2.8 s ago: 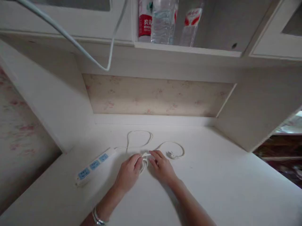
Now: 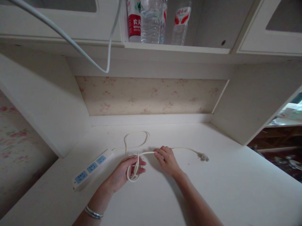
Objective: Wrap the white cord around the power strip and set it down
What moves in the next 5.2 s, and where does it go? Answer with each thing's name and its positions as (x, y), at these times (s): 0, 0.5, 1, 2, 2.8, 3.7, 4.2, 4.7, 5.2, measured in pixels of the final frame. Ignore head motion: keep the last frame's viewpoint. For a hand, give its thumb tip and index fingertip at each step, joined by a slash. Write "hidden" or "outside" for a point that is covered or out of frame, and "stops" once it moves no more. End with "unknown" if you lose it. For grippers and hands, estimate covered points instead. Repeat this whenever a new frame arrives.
white power cord with plug: (138, 159) (137, 163) (135, 163) (131, 163) (136, 168) (144, 159) (144, 156) (141, 157) (141, 153)
left hand: (138, 158)/(142, 160) (137, 159)/(139, 162) (135, 159)/(138, 162) (129, 153)/(132, 154) (138, 159)/(142, 162) (136, 153)/(137, 154) (130, 150)/(131, 152) (125, 149)/(126, 151) (128, 149)/(132, 150)
right hand: (156, 154)/(154, 153) (153, 156)/(149, 156) (155, 155)/(152, 155) (163, 170)/(165, 174) (145, 161)/(141, 160) (156, 149)/(153, 157) (163, 144)/(160, 149) (157, 155)/(158, 154) (143, 161)/(140, 165)

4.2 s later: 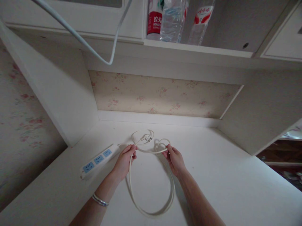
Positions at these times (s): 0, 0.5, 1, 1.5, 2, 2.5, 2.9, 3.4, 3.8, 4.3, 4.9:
white power cord with plug: (150, 154) (147, 154) (148, 151) (157, 151) (154, 152) (153, 154) (153, 154) (149, 152) (150, 150) (153, 151) (147, 154)
left hand: (137, 147)/(137, 148) (133, 145)/(133, 147) (135, 145)/(139, 147) (155, 173)/(156, 156) (141, 150)/(136, 159) (134, 155)/(131, 162) (132, 150)/(131, 155) (144, 157)/(146, 150) (143, 158)/(146, 150) (141, 159)/(145, 157) (142, 155)/(143, 157)
right hand: (169, 144)/(166, 149) (163, 154)/(163, 153) (151, 159)/(147, 163) (179, 126)/(175, 128) (198, 130)/(193, 132) (210, 145)/(207, 148) (209, 153)/(209, 155) (157, 151)/(155, 148) (154, 152)/(150, 149) (159, 148)/(157, 141) (151, 153)/(148, 151)

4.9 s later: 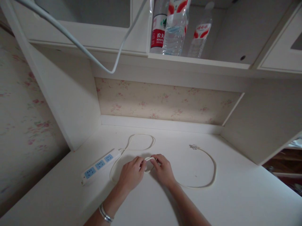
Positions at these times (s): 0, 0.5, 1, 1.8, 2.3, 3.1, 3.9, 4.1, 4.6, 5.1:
white power cord with plug: (149, 161) (148, 158) (145, 155) (143, 151) (141, 148) (141, 155) (141, 153) (139, 152) stops
left hand: (144, 161)/(145, 164) (138, 155)/(140, 158) (133, 150)/(137, 152) (140, 152)/(139, 154) (135, 151)/(135, 152) (145, 156)/(143, 158) (138, 152)/(137, 147) (135, 150)/(134, 146) (135, 152)/(136, 150) (135, 154)/(136, 154)
right hand: (153, 160)/(150, 158) (154, 158)/(155, 160) (157, 158)/(157, 159) (155, 160)/(153, 159) (163, 155)/(161, 160) (153, 161)/(153, 161) (177, 150)/(176, 151) (179, 147)/(180, 148) (181, 146)/(180, 148) (173, 148)/(175, 151)

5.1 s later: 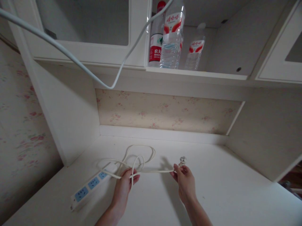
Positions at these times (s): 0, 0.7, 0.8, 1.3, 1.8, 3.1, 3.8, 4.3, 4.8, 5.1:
white power strip with blue sockets: (94, 184) (94, 184) (94, 184) (94, 184) (94, 184) (94, 184) (94, 184) (94, 184) (99, 179) (80, 169)
white power cord with plug: (137, 166) (136, 169) (135, 170) (135, 173) (137, 179) (151, 166) (159, 157) (163, 178) (170, 171) (172, 170)
left hand: (133, 170)/(134, 170) (149, 177)/(151, 174) (148, 175)/(150, 174) (152, 183)/(154, 184) (155, 187)/(156, 195) (145, 182)/(147, 177) (126, 164)/(128, 169) (137, 175)/(139, 177) (112, 176)/(113, 164) (97, 163)/(95, 157)
right hand: (175, 163)/(178, 166) (151, 175)/(148, 179) (150, 176)/(147, 177) (155, 177)/(152, 180) (159, 172)/(156, 176) (177, 148)/(177, 153) (212, 166)/(218, 167) unknown

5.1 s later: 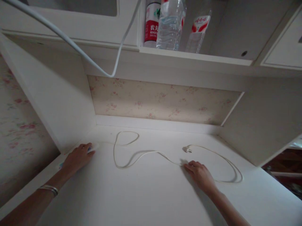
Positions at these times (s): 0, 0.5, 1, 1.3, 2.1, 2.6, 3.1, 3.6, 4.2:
white power strip with blue sockets: (77, 156) (74, 149) (70, 152) (70, 152) (70, 152) (70, 155) (96, 163) (113, 146) (126, 162)
white power cord with plug: (166, 157) (172, 139) (173, 141) (173, 141) (173, 141) (173, 141) (173, 141) (172, 151) (171, 149)
left hand: (93, 151)/(92, 146) (89, 143)/(87, 139) (140, 164)/(140, 170) (141, 169)/(138, 177) (92, 147)/(92, 142) (85, 153)/(77, 153) (110, 163)/(108, 155) (123, 148)/(121, 142) (127, 172)/(135, 160)
right hand: (186, 169)/(185, 167) (188, 151)/(188, 153) (133, 181)/(134, 190) (132, 186)/(131, 196) (127, 182)/(135, 197) (129, 183)/(133, 197) (139, 151)/(143, 137) (133, 162)/(133, 154) (143, 158)/(140, 158)

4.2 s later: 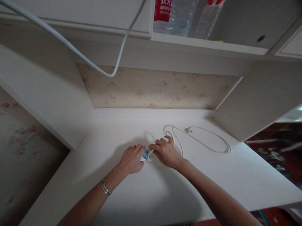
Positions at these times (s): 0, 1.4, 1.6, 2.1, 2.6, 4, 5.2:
white power strip with blue sockets: (142, 156) (132, 143) (133, 144) (146, 140) (141, 146) (151, 152) (159, 150)
white power cord with plug: (178, 139) (171, 121) (174, 131) (182, 129) (182, 133) (181, 138) (179, 151)
left hand: (140, 161)/(145, 150) (131, 150)/(125, 136) (135, 151)/(128, 138) (146, 149)/(141, 133) (139, 151)/(140, 140) (149, 156)/(151, 151) (156, 161)/(159, 148)
right hand: (154, 149)/(150, 149) (180, 122)/(173, 119) (179, 127)/(173, 127) (150, 145)/(147, 139) (156, 157)/(159, 160) (158, 159)/(163, 163) (169, 151)/(169, 158)

